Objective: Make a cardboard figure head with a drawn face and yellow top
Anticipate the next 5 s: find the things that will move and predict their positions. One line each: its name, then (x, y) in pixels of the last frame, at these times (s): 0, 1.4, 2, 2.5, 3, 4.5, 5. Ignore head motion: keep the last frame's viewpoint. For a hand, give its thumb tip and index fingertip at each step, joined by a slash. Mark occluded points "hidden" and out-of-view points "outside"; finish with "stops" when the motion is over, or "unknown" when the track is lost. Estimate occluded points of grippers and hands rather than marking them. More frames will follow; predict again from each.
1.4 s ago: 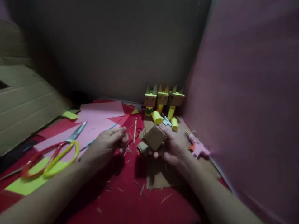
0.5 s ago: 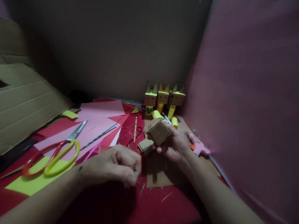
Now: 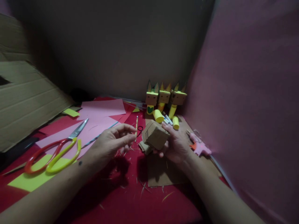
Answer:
small cardboard box: (155, 136) (145, 134) (145, 133) (145, 133) (144, 132) (139, 127) (132, 124)
left hand: (139, 136)/(137, 134) (145, 141)/(145, 131) unknown
right hand: (160, 124)/(155, 128) (149, 140)/(145, 127) (151, 137)/(144, 128) (150, 137)/(148, 127) (146, 145)/(149, 125) (157, 136)/(150, 125) (158, 133)/(150, 128)

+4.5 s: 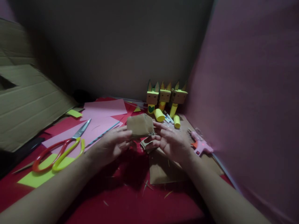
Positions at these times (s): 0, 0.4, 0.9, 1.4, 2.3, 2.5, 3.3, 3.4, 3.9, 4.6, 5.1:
small cardboard box: (140, 126) (133, 123) (145, 132) (116, 112) (114, 111) (114, 112) (126, 118) (126, 119) (128, 122) (129, 122) (135, 132)
white marker with pink band: hidden hidden hidden (175, 141) (175, 141) (175, 141) (175, 141) (175, 141) (169, 127) (170, 131) (168, 131)
left hand: (136, 132)/(143, 127) (123, 119)/(136, 127) (146, 145)/(145, 125) (120, 116)/(124, 112) (116, 115)/(119, 113) (117, 115)/(120, 114) (127, 121)/(129, 116) (127, 122)/(130, 116) (129, 123)/(132, 118) (130, 124)/(132, 119) (137, 139)/(137, 129)
right hand: (158, 134)/(151, 123) (159, 132)/(151, 127) (149, 144)/(148, 126) (164, 125)/(162, 113) (130, 129)/(135, 124) (133, 129)/(137, 125) (169, 132)/(171, 128) (168, 133)/(170, 129) (166, 124)/(162, 124) (171, 130)/(168, 128) (173, 141)/(170, 140)

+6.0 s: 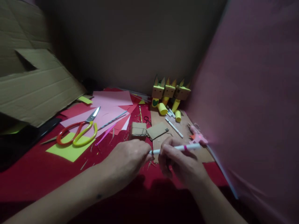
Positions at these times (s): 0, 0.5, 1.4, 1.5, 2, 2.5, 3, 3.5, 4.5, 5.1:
small cardboard box: (139, 131) (139, 131) (150, 120) (150, 122) (147, 122) (147, 124) stops
white marker with pink band: (175, 149) (237, 134) (171, 116) (167, 115) (168, 139) (166, 142) (167, 142) (169, 140) (168, 144) (167, 144)
white marker cap: (151, 152) (118, 154) (128, 135) (129, 134) (132, 128) (134, 129) stops
left hand: (152, 155)/(145, 164) (121, 155)/(113, 171) (147, 133)/(147, 122) (151, 130)/(149, 125) (147, 130)/(145, 125) (147, 132)/(144, 128) stops
right hand: (165, 142)/(165, 154) (220, 126)/(223, 138) unknown

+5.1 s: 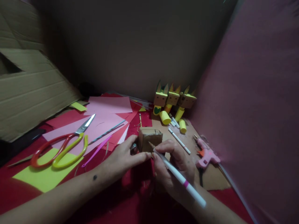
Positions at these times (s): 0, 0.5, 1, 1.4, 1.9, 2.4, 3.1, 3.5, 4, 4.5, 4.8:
white marker with pink band: (178, 176) (179, 177) (178, 176) (178, 176) (177, 176) (177, 177) (178, 177) (183, 175) (189, 170) (187, 168) (186, 167)
right hand: (156, 155)/(158, 154) (156, 156)/(157, 155) (156, 155)/(157, 155) (157, 155)/(157, 155) (157, 155)/(157, 156) (157, 155)/(156, 156) (157, 156)/(155, 157) (160, 156)/(159, 156) (166, 149)/(165, 151) (165, 147)/(164, 149) (164, 147)/(165, 148)

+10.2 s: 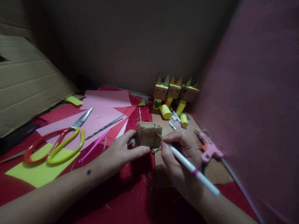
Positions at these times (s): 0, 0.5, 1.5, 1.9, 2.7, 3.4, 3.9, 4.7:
white marker with pink band: (188, 165) (189, 165) (189, 166) (194, 167) (192, 163) (191, 165) (190, 164) (187, 174)
right hand: (166, 144)/(166, 145) (167, 145)/(166, 145) (167, 144)/(166, 148) (168, 145)/(168, 146) (166, 141)/(167, 144) (167, 145)/(167, 145) (166, 145)/(166, 146) (162, 150)/(162, 150)

